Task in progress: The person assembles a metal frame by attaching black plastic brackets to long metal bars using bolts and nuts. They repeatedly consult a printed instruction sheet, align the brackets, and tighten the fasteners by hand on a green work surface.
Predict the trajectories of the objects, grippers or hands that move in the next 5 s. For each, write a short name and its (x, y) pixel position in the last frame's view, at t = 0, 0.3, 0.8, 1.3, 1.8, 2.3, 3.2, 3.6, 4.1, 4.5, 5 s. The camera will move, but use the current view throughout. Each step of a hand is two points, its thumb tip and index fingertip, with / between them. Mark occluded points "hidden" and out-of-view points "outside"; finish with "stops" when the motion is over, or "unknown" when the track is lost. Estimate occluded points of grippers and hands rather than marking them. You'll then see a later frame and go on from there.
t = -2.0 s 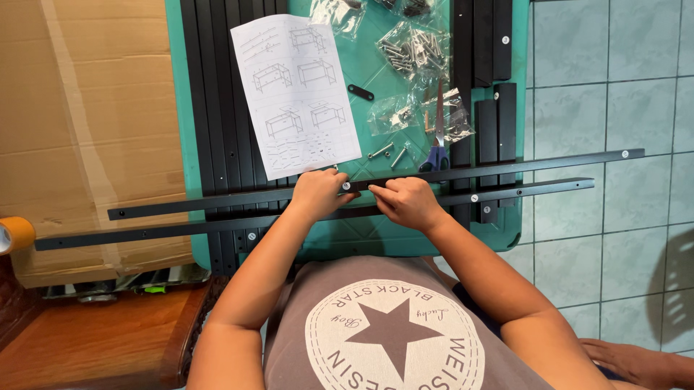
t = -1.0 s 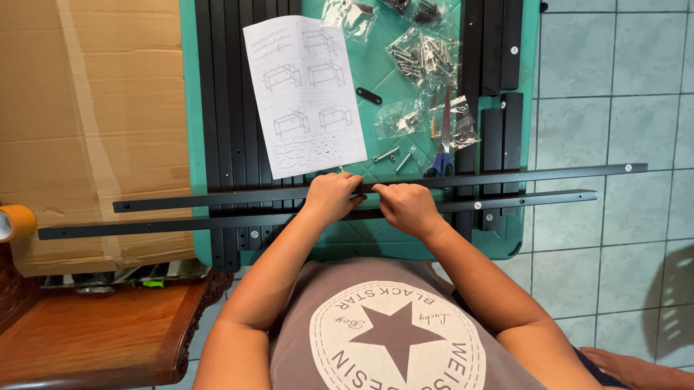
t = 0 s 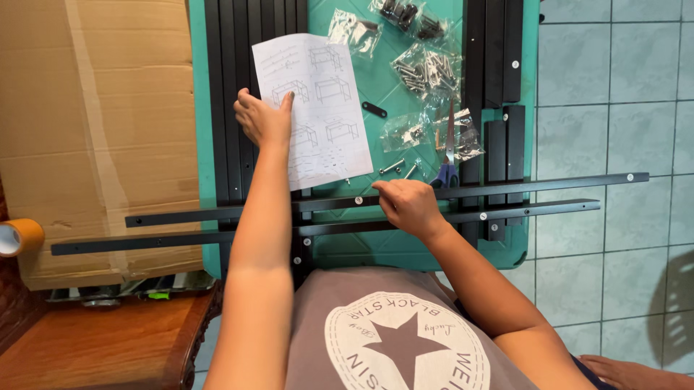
printed instruction sheet: (312, 110) (301, 108) (295, 158) (331, 208) (322, 208) (338, 121) (330, 91) (302, 99) (305, 110) (312, 115) (314, 123)
long black metal bar: (388, 198) (405, 203) stops
left hand: (292, 100)/(248, 92) (285, 92)/(282, 79) (284, 167)/(286, 139) (289, 189)/(311, 176) (300, 192)/(300, 180) (308, 187)/(313, 159) (296, 192)/(310, 182) (290, 194)/(310, 176) (291, 183)/(310, 177) (315, 190)/(319, 167) (295, 191)/(318, 172)
right hand: (382, 193)/(375, 185) (379, 174)/(372, 165) (306, 193)/(302, 100) (328, 209)/(301, 139) (332, 197)/(340, 173) (350, 176)/(351, 178) (392, 153)/(384, 167) (424, 126)/(383, 132) (361, 170)/(357, 178) (357, 167)/(352, 172) (356, 166)/(350, 170)

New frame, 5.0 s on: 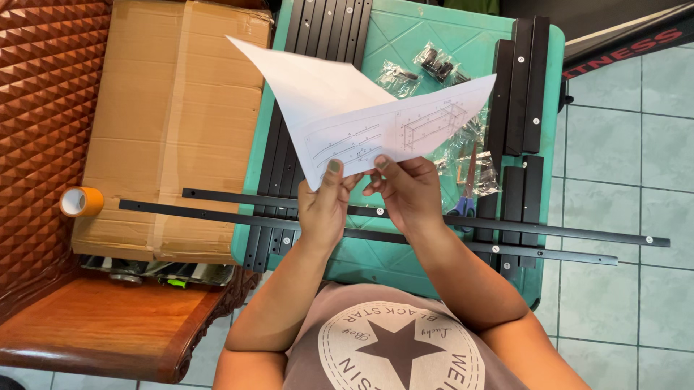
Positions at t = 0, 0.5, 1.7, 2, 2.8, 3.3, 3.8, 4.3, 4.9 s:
printed instruction sheet: (358, 112) (364, 120) (364, 102) (368, 102) (377, 99) (352, 107) (331, 127) (329, 116) (329, 116)
long black metal bar: (423, 216) (423, 216) (423, 216) (423, 216) (423, 216) (423, 216) (423, 216) (404, 207) (405, 210)
left hand: (332, 165)/(352, 158) (336, 167)/(355, 165) (284, 159)/(334, 136) (337, 179)/(358, 154) (301, 149)/(314, 134) (307, 150)/(304, 139) (302, 167)/(296, 167) (356, 223)/(370, 209) (351, 226)/(369, 210)
right hand: (383, 160)/(378, 162) (374, 163)/(366, 161) (416, 146)/(402, 153) (413, 149)/(398, 154) (418, 138)/(404, 147) (406, 145)/(404, 146) (383, 165)/(379, 167) (404, 239)/(389, 215) (415, 242)/(402, 217)

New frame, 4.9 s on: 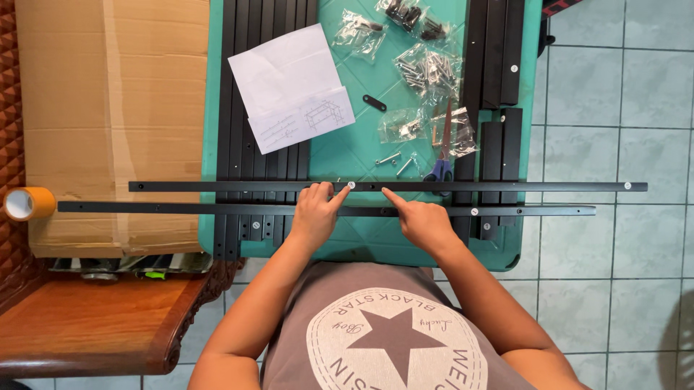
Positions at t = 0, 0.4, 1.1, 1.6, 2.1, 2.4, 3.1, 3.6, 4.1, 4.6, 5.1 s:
long black metal bar: (388, 186) (387, 188) (369, 183) (386, 182) (381, 173) (379, 172) (368, 160) stops
long black metal bar: (330, 210) (330, 210) (330, 210) (330, 210) (330, 210) (330, 210) (321, 208) (317, 208) (319, 208) (313, 205) (304, 206)
small flat black bracket: (374, 211) (374, 211) (374, 211) (374, 211) (374, 211) (374, 211) (374, 211) (403, 195) (403, 186) (405, 180) (396, 188)
left hand: (332, 204)/(350, 185) (356, 194)/(356, 177) (363, 179)/(352, 174) (357, 183)/(351, 171) (356, 181)/(355, 170) (353, 183)/(353, 163) (360, 216)/(365, 198) (369, 218)/(367, 198) (368, 213)/(359, 198) (342, 210)/(347, 197) (351, 213)/(346, 201)
right hand: (403, 213)/(386, 187) (388, 219)/(376, 189) (389, 225)/(378, 193) (390, 226)/(377, 194) (390, 228)/(379, 197) (398, 243)/(392, 212) (409, 232)/(407, 218) (409, 203)/(409, 192) (415, 196)/(414, 193) (412, 193)/(412, 188) (412, 193)/(409, 185)

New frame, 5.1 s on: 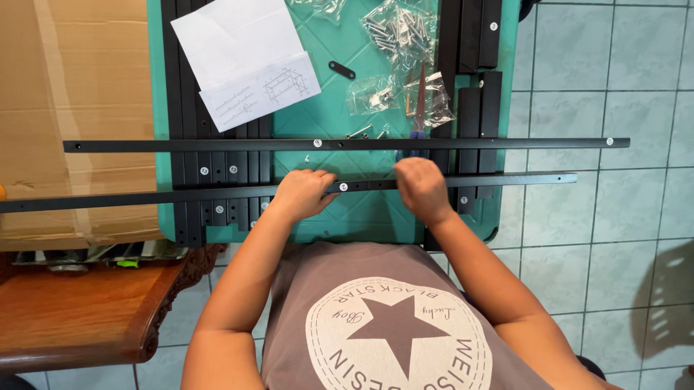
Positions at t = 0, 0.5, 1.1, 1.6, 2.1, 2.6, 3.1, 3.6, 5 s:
printed instruction sheet: (245, 60) (245, 60) (245, 60) (245, 60) (245, 60) (245, 60) (245, 60) (253, 60) (270, 36)
long black metal bar: (286, 191) (286, 190) (289, 187) (290, 186) (290, 186) (288, 187) (285, 188) (308, 206) (308, 206)
small flat black bracket: (386, 175) (373, 184) (372, 181) (373, 182) (372, 181) (371, 182) (373, 183) (389, 199) (389, 199)
left hand: (336, 194)/(330, 183) (344, 199)/(341, 177) (361, 191)/(363, 178) (359, 191)/(361, 178) (359, 189)/(360, 179) (359, 190)/(359, 179) (363, 191)/(359, 169) (268, 130)/(266, 117) (255, 119)/(252, 91)
right hand: (399, 173)/(396, 165) (382, 191)/(381, 185) (382, 193)/(384, 172) (383, 191)/(384, 178) (383, 191)/(383, 178) (382, 191)/(383, 180) (385, 190)/(387, 173) (396, 158)/(396, 145) (343, 100)/(330, 92)

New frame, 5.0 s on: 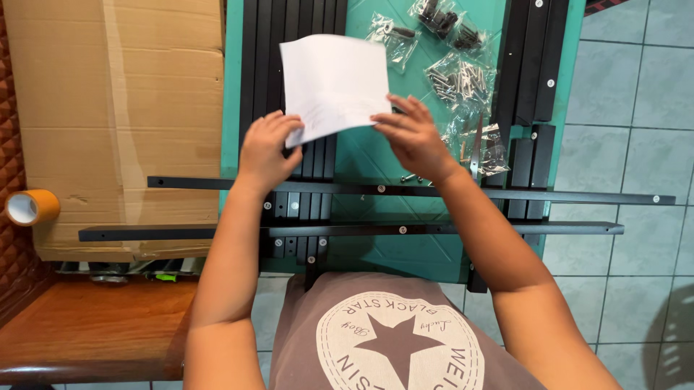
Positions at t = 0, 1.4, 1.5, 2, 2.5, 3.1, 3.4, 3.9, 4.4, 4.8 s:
printed instruction sheet: (335, 87) (353, 118) (356, 116) (326, 102) (320, 102) (326, 98) (329, 100) stops
left hand: (299, 148)/(300, 123) (317, 167)/(308, 139) (317, 167)/(311, 143) (298, 141)/(296, 126) (295, 132)/(287, 120) (295, 140)/(274, 114) (297, 141)/(279, 113) stops
right hand: (386, 136)/(375, 128) (413, 152)/(419, 123) (414, 150)/(419, 123) (402, 168)/(408, 140) (408, 175)/(410, 154) (412, 177)/(411, 158) (407, 176)/(400, 159) (370, 163)/(344, 143) (372, 163)/(347, 142) (378, 157)/(350, 128)

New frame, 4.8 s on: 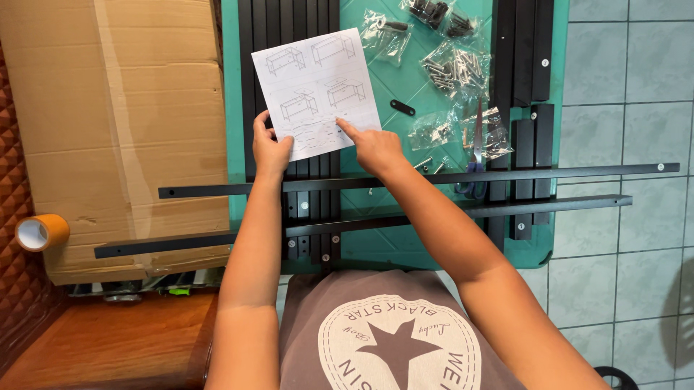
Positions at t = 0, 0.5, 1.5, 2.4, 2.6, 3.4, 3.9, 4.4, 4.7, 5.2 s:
printed instruction sheet: (317, 94) (313, 96) (293, 87) stops
long black metal bar: (420, 180) (420, 180) (420, 180) (420, 180) (420, 180) (404, 176) (405, 194) stops
silver bolt: (422, 164) (422, 164) (422, 164) (422, 164) (422, 164) (422, 164) (406, 159) (391, 182) (382, 198) (406, 226)
silver bolt: (440, 167) (440, 167) (453, 130) (447, 126) (428, 124) (434, 149) (433, 154) (443, 171) (448, 181) (443, 209)
small clear bag of nuts: (432, 131) (432, 131) (414, 121) (407, 119) (406, 117) (414, 119) stops
left hand: (288, 137)/(268, 111) (282, 140)/(256, 112) (413, 157)/(415, 153) (371, 123)/(377, 127) (382, 139)/(381, 136) (385, 193)/(367, 180) (386, 170)/(386, 166) (388, 166)/(383, 162) (363, 168)/(373, 165) (371, 178)/(400, 167)
right hand: (368, 144)/(338, 117) (418, 143)/(416, 136) (454, 127)/(450, 124) (458, 120)/(454, 114) (426, 129)/(420, 128) (431, 146)/(433, 142) (415, 160)/(415, 156) (445, 162)/(441, 164) (455, 174)/(444, 178) (456, 183)/(432, 179)

